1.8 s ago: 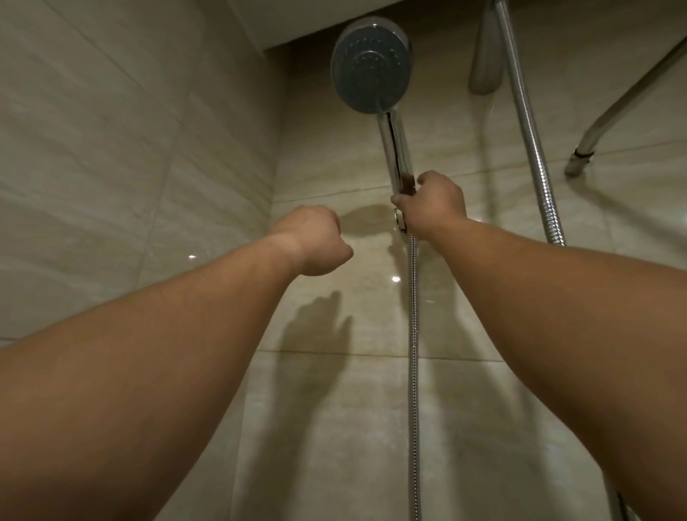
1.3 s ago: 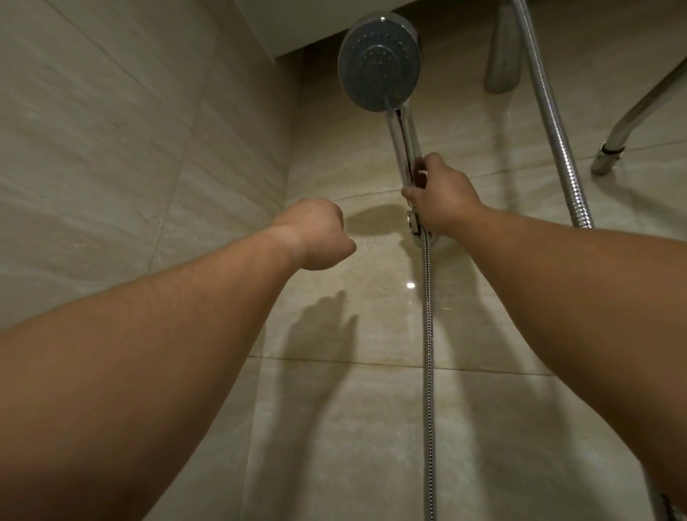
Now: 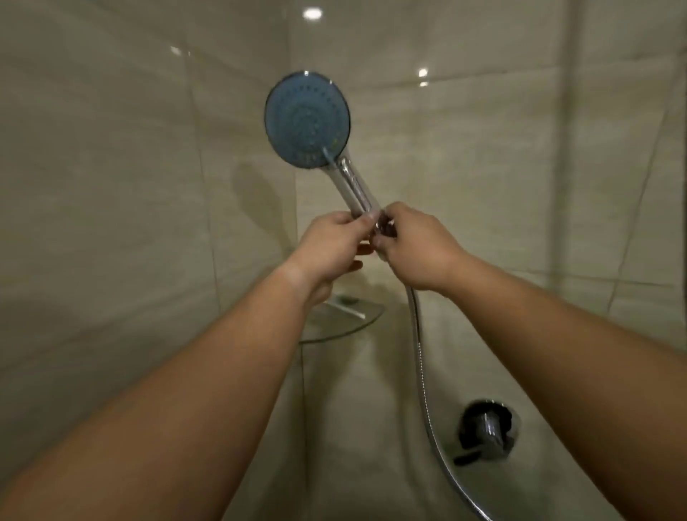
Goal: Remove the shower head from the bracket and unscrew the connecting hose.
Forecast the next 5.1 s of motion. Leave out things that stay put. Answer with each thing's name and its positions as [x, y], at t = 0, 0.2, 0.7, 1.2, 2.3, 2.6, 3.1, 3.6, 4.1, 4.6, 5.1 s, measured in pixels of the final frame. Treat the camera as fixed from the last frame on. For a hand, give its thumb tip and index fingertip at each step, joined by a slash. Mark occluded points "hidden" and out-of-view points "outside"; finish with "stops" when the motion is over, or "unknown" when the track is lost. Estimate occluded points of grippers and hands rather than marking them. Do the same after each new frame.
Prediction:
chrome shower head with blue face: [333, 162] [327, 270] [358, 411] [332, 428] [300, 403] [265, 372] [246, 350] [245, 345] [250, 344] [263, 343] [258, 344]
flexible metal shower hose: [425, 408] [429, 486] outside outside [426, 511] [395, 480] [366, 460] [370, 461] [364, 466] [376, 461] [376, 463]
left hand: [376, 211]/[383, 225] [365, 305]/[373, 316] [382, 443]/[387, 438] [356, 452]/[358, 445] [328, 415]/[329, 411] [298, 387]/[296, 383] [277, 364]/[276, 361] [274, 360]/[272, 355] [279, 362]/[278, 355] [291, 362]/[290, 353] [287, 362]/[288, 356]
right hand: [374, 237]/[381, 225] [362, 330]/[366, 317] [385, 484]/[374, 454] [389, 504]/outside [361, 452]/[359, 451] [327, 418]/[320, 418] [301, 398]/[300, 390] [299, 389]/[290, 385] [301, 398]/[304, 396] [314, 399]/[308, 383] [317, 396]/[314, 374]

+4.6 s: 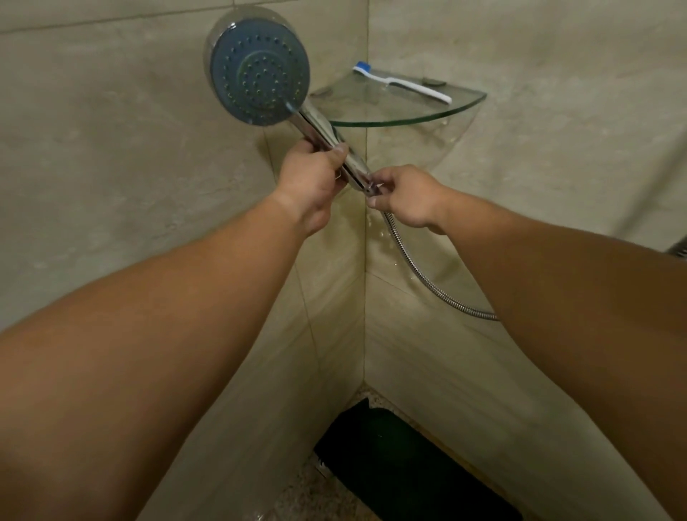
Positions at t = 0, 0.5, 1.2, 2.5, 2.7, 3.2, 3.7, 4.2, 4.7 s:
right hand: [367, 205]/[363, 189] [371, 202]/[372, 181] [371, 204]/[364, 190] [366, 207]/[368, 184] [369, 200]/[364, 191] [374, 201]/[368, 197] [375, 197]/[367, 196] [368, 198]/[368, 176] [367, 202]/[379, 178]

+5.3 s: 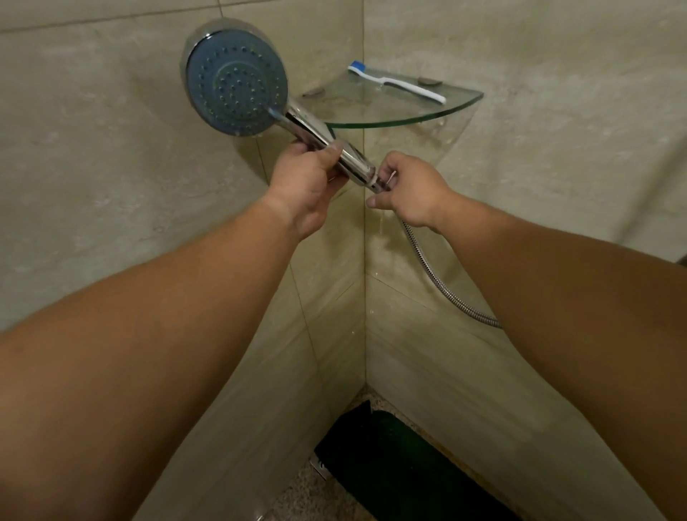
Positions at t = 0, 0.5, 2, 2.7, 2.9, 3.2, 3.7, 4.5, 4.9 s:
chrome shower head with blue face: [286, 114] [281, 114] [281, 113] [275, 115] [287, 111] [290, 120] [291, 134] [311, 177] [311, 183]
flexible metal shower hose: [442, 289] [439, 291] [450, 293] [455, 304] [481, 307] [495, 315] [492, 336] [532, 359] [532, 359]
left hand: [339, 153]/[341, 147] [335, 153]/[338, 147] [336, 153]/[336, 148] [333, 154]/[332, 148] [337, 156]/[336, 145] [337, 163]/[334, 151] [339, 176]/[334, 165] [355, 216]/[352, 202] [361, 232]/[354, 213]
right hand: [364, 206]/[381, 184] [368, 193]/[367, 196] [364, 212]/[379, 194] [381, 212]/[392, 195] [392, 215]/[398, 203] [416, 228]/[426, 225] [430, 272]/[435, 269] [449, 308]/[453, 316] [447, 297]/[455, 306]

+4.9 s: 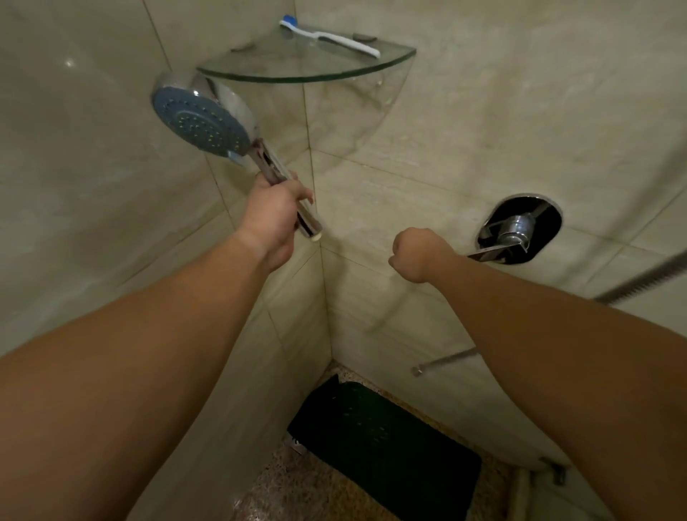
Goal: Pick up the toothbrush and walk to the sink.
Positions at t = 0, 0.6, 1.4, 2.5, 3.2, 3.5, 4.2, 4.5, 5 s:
chrome shower head with blue face: [250, 145] [248, 172] [247, 151] outside hidden hidden hidden hidden hidden
blue and white toothbrush: [331, 38] [331, 38] [312, 35] [116, 84] outside outside hidden hidden hidden
left hand: [308, 195]/[298, 176] [307, 211]/[297, 198] [303, 203]/[298, 189] [91, 327]/[69, 304] outside unknown
right hand: [398, 257]/[406, 264] [386, 226]/[394, 231] [332, 38]/[343, 30] [151, 106]/[154, 100] outside outside unknown

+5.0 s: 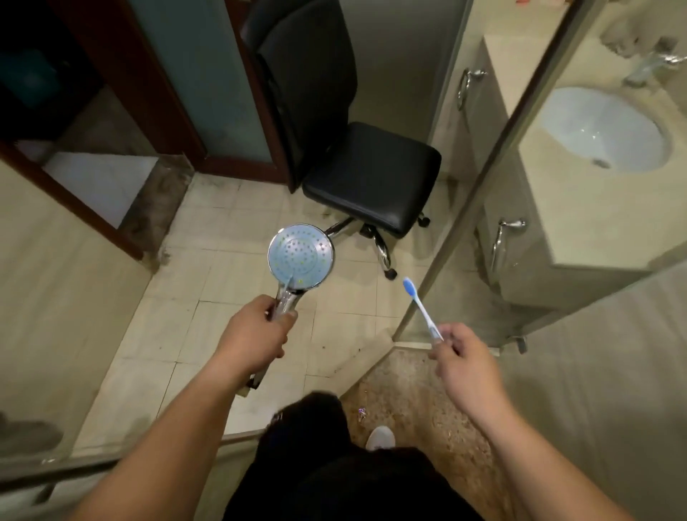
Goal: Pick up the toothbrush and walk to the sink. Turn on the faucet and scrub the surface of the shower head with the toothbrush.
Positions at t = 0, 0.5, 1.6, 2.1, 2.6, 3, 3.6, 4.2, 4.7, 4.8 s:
chrome shower head with blue face: [291, 288] [297, 170] [430, 88] [555, 57] [579, 68] [616, 79] [610, 113] [603, 113] [596, 113] [596, 113]
blue and white toothbrush: [430, 323] [376, 175] [500, 84] [529, 132] [578, 128] [622, 119] [654, 114] [634, 120] [626, 119] [627, 118]
left hand: [291, 310]/[287, 317] [293, 183]/[286, 187] [418, 95]/[413, 95] [541, 68]/[532, 67] [564, 74]/[557, 75] [603, 81]/[597, 81] [604, 113]/[599, 116] [602, 112]/[597, 117] [594, 112]/[591, 116] [594, 111]/[590, 116]
right hand: [436, 342]/[429, 338] [378, 187]/[372, 182] [493, 94]/[490, 88] [515, 141]/[519, 128] [561, 136]/[566, 125] [610, 123]/[611, 117] [653, 117]/[644, 122] [631, 121]/[626, 126] [623, 120]/[618, 125] [624, 120]/[619, 124]

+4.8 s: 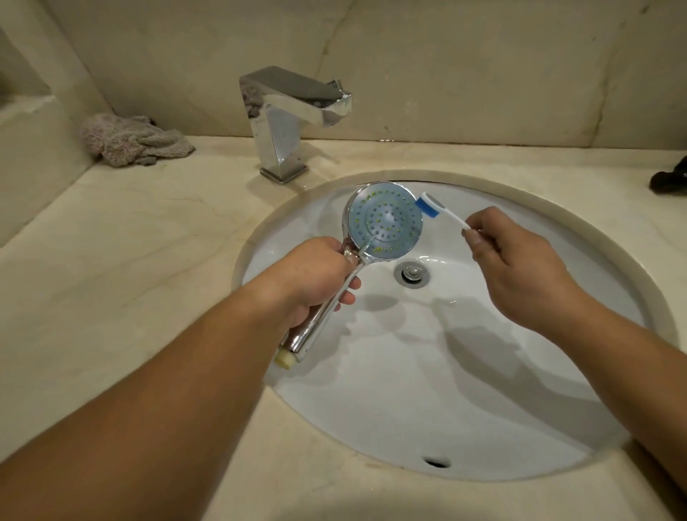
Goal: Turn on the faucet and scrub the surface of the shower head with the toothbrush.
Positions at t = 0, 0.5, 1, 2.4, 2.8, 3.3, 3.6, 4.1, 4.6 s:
chrome shower head with blue face: [359, 255] [353, 255] [350, 257] [354, 252] [350, 247] [346, 243] [345, 241] [346, 240] [353, 237]
blue and white toothbrush: [462, 222] [448, 227] [404, 202] [382, 232] [403, 203] [407, 216] [404, 231] [410, 222] [399, 224]
left hand: [352, 257]/[358, 267] [345, 248]/[355, 263] [345, 247]/[353, 263] [345, 237]/[351, 258] [340, 239]/[351, 259] [338, 235]/[346, 253] [333, 233]/[345, 249] [334, 238]/[351, 242] [358, 225]/[364, 239]
right hand: [470, 230]/[467, 240] [458, 236]/[453, 237] [412, 202]/[417, 208] [401, 241]/[399, 239] [418, 217]/[417, 220] [419, 232]/[420, 235] [419, 236]/[421, 239] [420, 227]/[415, 225] [412, 235]/[409, 240]

